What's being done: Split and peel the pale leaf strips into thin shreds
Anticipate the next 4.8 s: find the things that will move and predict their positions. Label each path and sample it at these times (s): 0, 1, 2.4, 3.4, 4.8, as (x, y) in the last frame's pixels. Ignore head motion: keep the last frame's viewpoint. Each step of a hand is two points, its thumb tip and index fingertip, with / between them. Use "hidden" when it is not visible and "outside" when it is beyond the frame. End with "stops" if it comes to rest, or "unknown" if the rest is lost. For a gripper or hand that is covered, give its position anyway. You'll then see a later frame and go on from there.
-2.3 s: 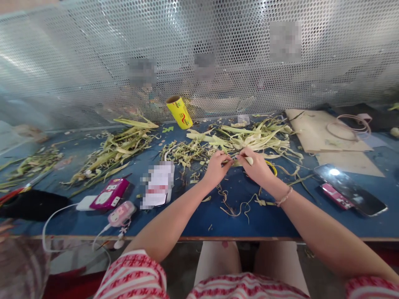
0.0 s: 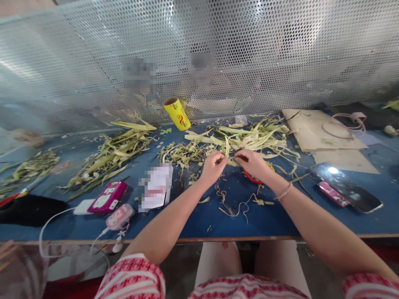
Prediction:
left hand: (228, 158)/(225, 165) (228, 153)/(227, 168) (234, 161)/(233, 163) (234, 166)/(229, 168) (233, 156)/(230, 159)
right hand: (235, 159)/(233, 160) (233, 159)/(227, 162) (237, 158)/(224, 154) (239, 163)/(238, 165) (241, 149)/(240, 153)

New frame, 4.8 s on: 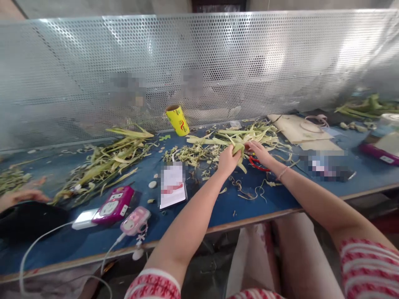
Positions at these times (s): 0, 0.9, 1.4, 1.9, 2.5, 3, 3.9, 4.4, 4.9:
pale green leaf strip: (238, 150) (239, 151) (239, 154) (243, 158) (242, 156) (243, 153) (243, 150) (240, 150) (236, 153)
left hand: (240, 150)/(237, 153) (240, 150)/(240, 151) (240, 155)/(238, 157) (244, 161)/(243, 163) (236, 150)/(234, 153) (237, 148)/(233, 150) (233, 146)/(235, 150) (235, 147)/(233, 151) (226, 144)/(227, 151)
right hand: (246, 143)/(244, 148) (241, 144)/(236, 146) (240, 145)/(238, 150) (241, 149)/(238, 152) (246, 141)/(246, 145) (249, 138)/(249, 142) (251, 136)/(251, 141) (248, 140)/(248, 145) (242, 145)/(242, 150)

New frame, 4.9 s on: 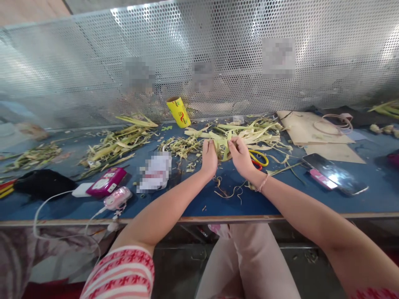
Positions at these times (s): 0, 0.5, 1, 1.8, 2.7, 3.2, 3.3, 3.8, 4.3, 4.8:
pale green leaf strip: (223, 149) (227, 146) (230, 147) (224, 149) (235, 147) (232, 147) (231, 147) (226, 148) (227, 146) (232, 146)
left hand: (213, 138)/(216, 146) (215, 137)/(214, 144) (221, 138)/(218, 146) (214, 136)/(213, 145) (230, 142)/(228, 153) (225, 138)/(238, 149) (224, 137)/(235, 148) (216, 136)/(224, 145) (219, 137)/(218, 150) (220, 137)/(217, 153)
right hand: (227, 140)/(229, 146) (237, 135)/(238, 138) (243, 130)/(245, 137) (224, 143)/(230, 152) (245, 129)/(243, 133) (238, 132)/(237, 137) (235, 134)/(235, 139) (232, 136)/(233, 143) (234, 135)/(235, 140) (246, 129)/(246, 135)

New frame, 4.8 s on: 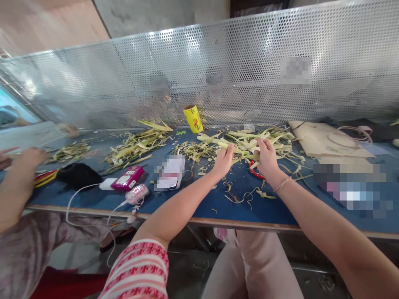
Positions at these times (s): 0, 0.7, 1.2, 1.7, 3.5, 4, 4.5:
pale green leaf strip: (244, 153) (241, 154) (239, 155) (236, 156) (239, 151) stops
left hand: (233, 143)/(229, 159) (238, 147)/(237, 156) (238, 146)/(238, 155) (230, 145)/(229, 153) (237, 148)/(234, 152) unknown
right hand: (258, 137)/(257, 143) (242, 146)/(241, 153) (241, 149)/(242, 157) (241, 148)/(239, 156) (239, 147)/(244, 154) (245, 142)/(247, 150) (245, 143)/(246, 149)

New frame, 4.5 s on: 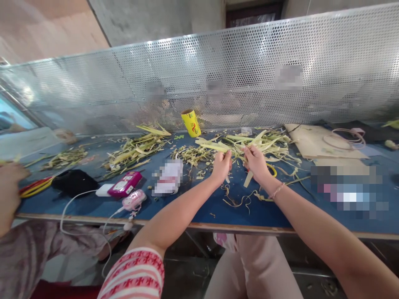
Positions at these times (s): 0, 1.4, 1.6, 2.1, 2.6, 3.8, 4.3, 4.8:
left hand: (232, 147)/(228, 158) (241, 156)/(238, 154) (237, 148)/(233, 155) (232, 147)/(228, 157) (236, 150)/(231, 156) (233, 153)/(235, 146) (238, 151)/(236, 157) (238, 153)/(238, 155)

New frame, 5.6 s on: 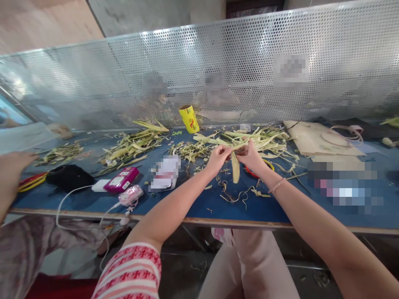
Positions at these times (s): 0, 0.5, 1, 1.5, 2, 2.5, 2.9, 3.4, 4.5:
left hand: (234, 147)/(227, 154) (235, 149)/(227, 155) (234, 152)/(230, 154) (238, 157)/(237, 158) (231, 149)/(230, 155) (233, 155)/(229, 159) (235, 152)/(233, 159) (233, 150)/(228, 160) (237, 153)/(234, 159)
right hand: (233, 156)/(240, 136) (236, 151)/(251, 124) (235, 155)/(227, 155) (237, 146)/(245, 156) (238, 151)/(237, 156) (239, 151)/(236, 153) (237, 155)/(232, 152) (240, 149)/(245, 159) (239, 150)/(233, 152)

